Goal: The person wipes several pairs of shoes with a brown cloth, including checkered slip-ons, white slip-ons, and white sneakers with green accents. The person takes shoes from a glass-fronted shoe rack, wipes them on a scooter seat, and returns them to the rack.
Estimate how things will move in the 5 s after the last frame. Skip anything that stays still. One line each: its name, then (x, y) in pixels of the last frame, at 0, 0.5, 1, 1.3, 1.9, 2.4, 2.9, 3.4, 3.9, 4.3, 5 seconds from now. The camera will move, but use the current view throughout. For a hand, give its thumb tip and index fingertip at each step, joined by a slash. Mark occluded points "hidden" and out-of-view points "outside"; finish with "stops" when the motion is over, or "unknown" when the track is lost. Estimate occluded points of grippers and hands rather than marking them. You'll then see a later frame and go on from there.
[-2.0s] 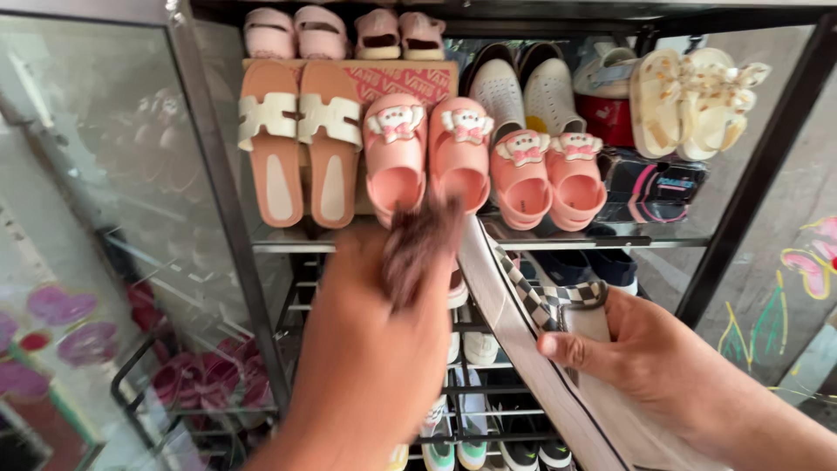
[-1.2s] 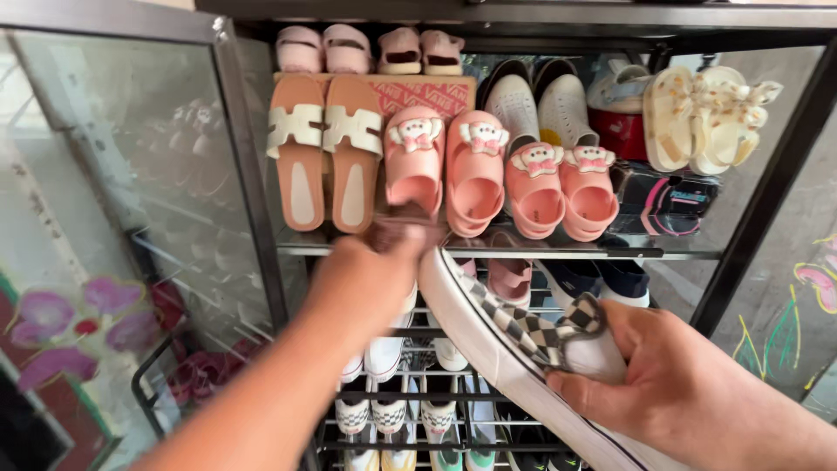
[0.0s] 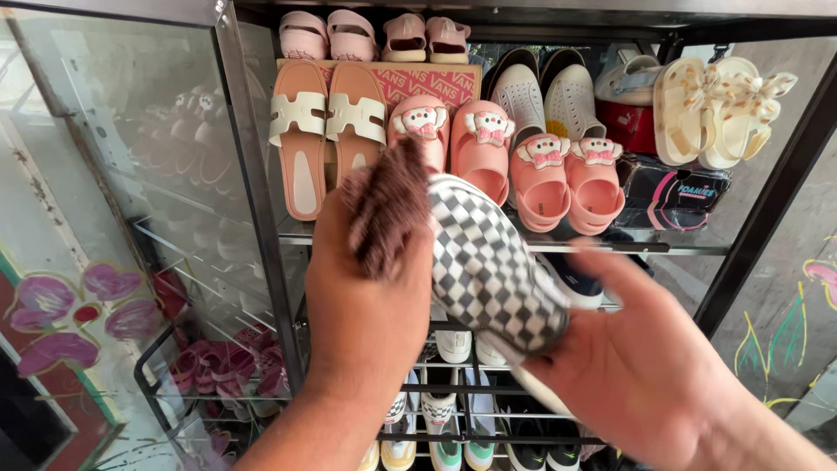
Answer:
brown cloth: (388, 207) (487, 192) (467, 212) (498, 265) (534, 257) (589, 243) (534, 270) (473, 276) (427, 287) (515, 364) outside
checkered slip-on shoe: (504, 288) (621, 297) (655, 286) (681, 286) (698, 290) (712, 300) (662, 315) (638, 325) (581, 310) (581, 348) (591, 425)
left hand: (422, 222)/(396, 192) (518, 204)/(500, 183) (504, 205)/(503, 178) (499, 295)/(504, 233) (544, 277)/(553, 246) (587, 268)/(585, 227) (543, 290)/(536, 252) (484, 292)/(479, 257) (455, 298)/(441, 299) (523, 377)/(519, 325) outside
right hand: (577, 252)/(501, 296) (580, 252)/(541, 265) (628, 247)/(584, 240) (630, 258)/(596, 251) (600, 303)/(585, 294) (597, 304)/(576, 294) (572, 311)/(552, 294) (610, 289)/(572, 286) (630, 294)/(587, 281) (604, 337)/(568, 321) (632, 424)/(593, 404)

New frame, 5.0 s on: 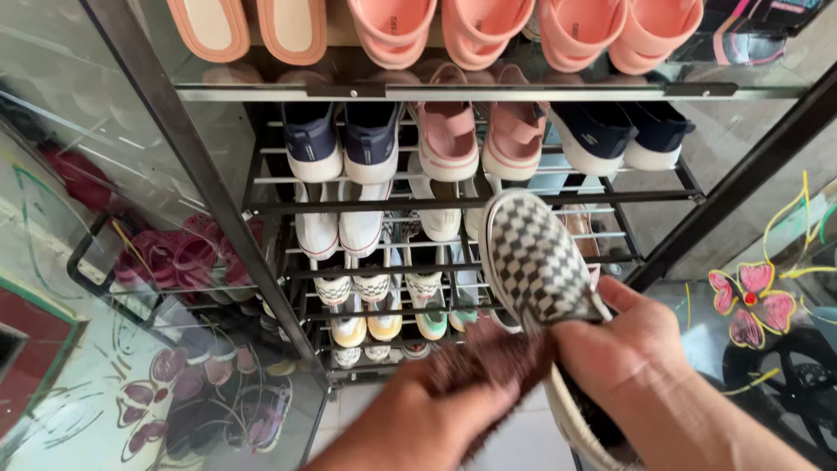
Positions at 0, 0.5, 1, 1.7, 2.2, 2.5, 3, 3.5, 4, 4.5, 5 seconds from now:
brown cloth: (490, 366) (570, 445) (557, 399) (544, 390) (437, 319) (435, 307) (440, 290) (438, 283) (438, 279) (443, 286) (530, 357)
checkered slip-on shoe: (549, 288) (540, 289) (535, 288) (543, 346) (480, 297) (472, 283) (467, 265) (462, 266) (461, 264) (477, 317) (477, 317)
checkered slip-on shoe: (421, 272) (421, 272) (421, 272) (421, 272) (421, 272) (421, 272) (425, 261) (430, 257) (429, 255) (432, 256) (442, 320)
left hand: (486, 409)/(503, 400) outside/(576, 406) (554, 416)/(536, 398) (550, 405)/(541, 411) (438, 333)/(414, 292) (439, 321)/(412, 276) (445, 303)/(429, 267) (446, 296)/(434, 274) (446, 292)/(431, 266) (451, 295)/(416, 272) (528, 331)/(546, 343)
right hand: (591, 283)/(552, 267) (588, 302)/(558, 285) (585, 320)/(548, 315) (565, 401)/(555, 398) (502, 326)/(490, 318) (491, 297)/(485, 287) (488, 257)/(490, 251) (484, 255)/(476, 256) (478, 253)/(473, 253) (491, 279)/(489, 293) (580, 341)/(550, 344)

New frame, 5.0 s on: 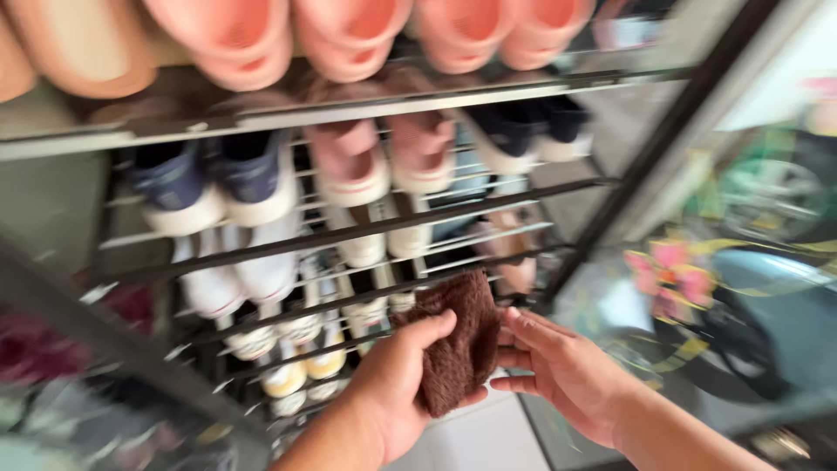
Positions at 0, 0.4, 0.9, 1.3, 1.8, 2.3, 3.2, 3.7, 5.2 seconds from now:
brown cloth: (456, 340) outside hidden hidden hidden hidden outside outside outside
left hand: (448, 310)/(474, 319) outside unknown
right hand: (511, 310)/(480, 319) outside/(785, 467) unknown

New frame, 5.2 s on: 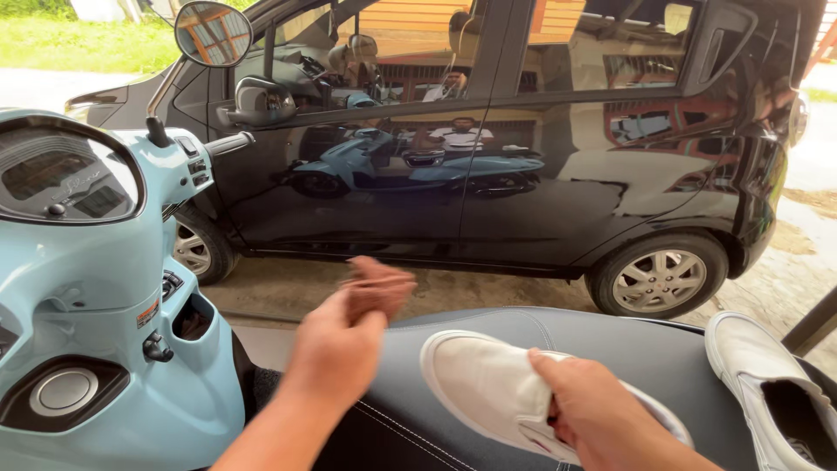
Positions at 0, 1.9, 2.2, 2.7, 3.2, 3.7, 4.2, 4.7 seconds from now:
brown cloth: (377, 289) (470, 441) (344, 266) (394, 414) (515, 264) (481, 218) (501, 165) (430, 273)
white slip-on shoe: (536, 399) (601, 243) (546, 301) (563, 354) (575, 373) (563, 354) (560, 336) (540, 345)
left hand: (373, 316)/(388, 299) (496, 392)/(503, 406) (371, 269)/(386, 277) (425, 386)/(437, 354) (507, 284)/(500, 262) (483, 215)/(485, 216) (512, 206)/(498, 207) (456, 326)/(455, 315)
right hand: (528, 348)/(513, 374) (631, 230)/(589, 223) (595, 251)/(564, 267) (563, 301)/(567, 288) (554, 296)/(523, 295) (566, 311)/(524, 285) (571, 251)/(527, 265) (591, 274)/(563, 290)

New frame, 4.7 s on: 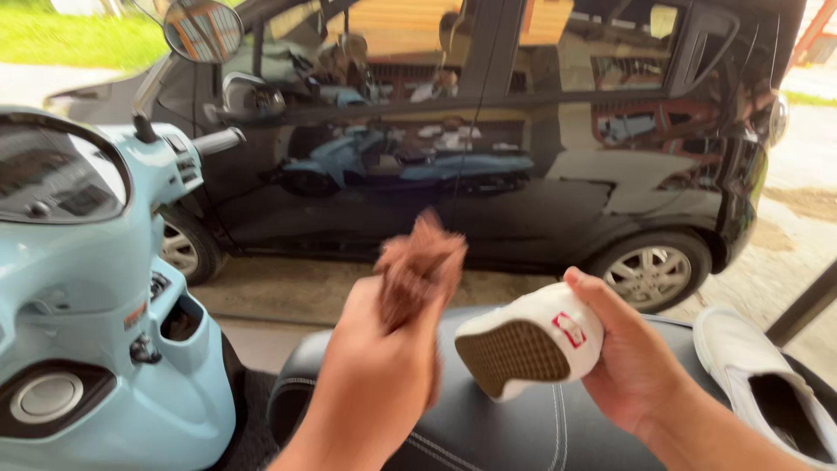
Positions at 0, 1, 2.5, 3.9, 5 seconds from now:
brown cloth: (421, 272) (551, 382) (572, 366) outside hidden
white slip-on shoe: (530, 343) (591, 394) (624, 392) hidden hidden
left hand: (447, 325)/(446, 314) (516, 387)/(522, 359) (552, 399)/(562, 354) unknown
right hand: (579, 271)/(551, 287) (608, 338)/(569, 347) (662, 347)/(606, 368) unknown

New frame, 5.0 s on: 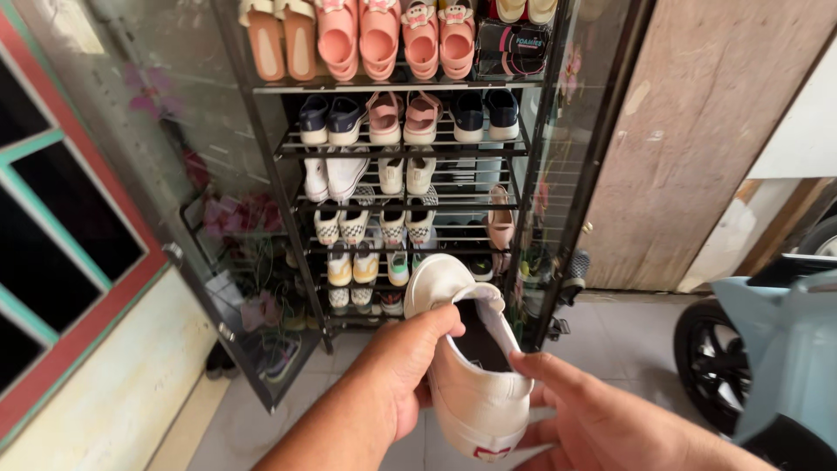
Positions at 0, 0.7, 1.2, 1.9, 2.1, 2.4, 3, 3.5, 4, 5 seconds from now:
white slip-on shoe: (464, 353) (434, 228) (445, 237) (455, 220) (449, 218) (447, 220) (446, 221) (447, 224) (444, 218) (447, 214)
left hand: (457, 325)/(459, 328) (403, 209)/(398, 224) (402, 227)/(399, 220) (418, 231)/(416, 214) (421, 231)/(417, 217) (421, 233)/(415, 225) (420, 227)/(412, 223) (412, 229)/(413, 224) (397, 227)/(399, 229) (399, 228)/(403, 224)
right hand: (518, 359)/(485, 411) (447, 246)/(442, 268) (457, 250)/(453, 263) (460, 234)/(457, 240) (455, 226)/(455, 233) (453, 222)/(461, 224) (452, 227)/(451, 232) (451, 229)/(454, 236) (438, 235)/(454, 226) (423, 234)/(425, 232)

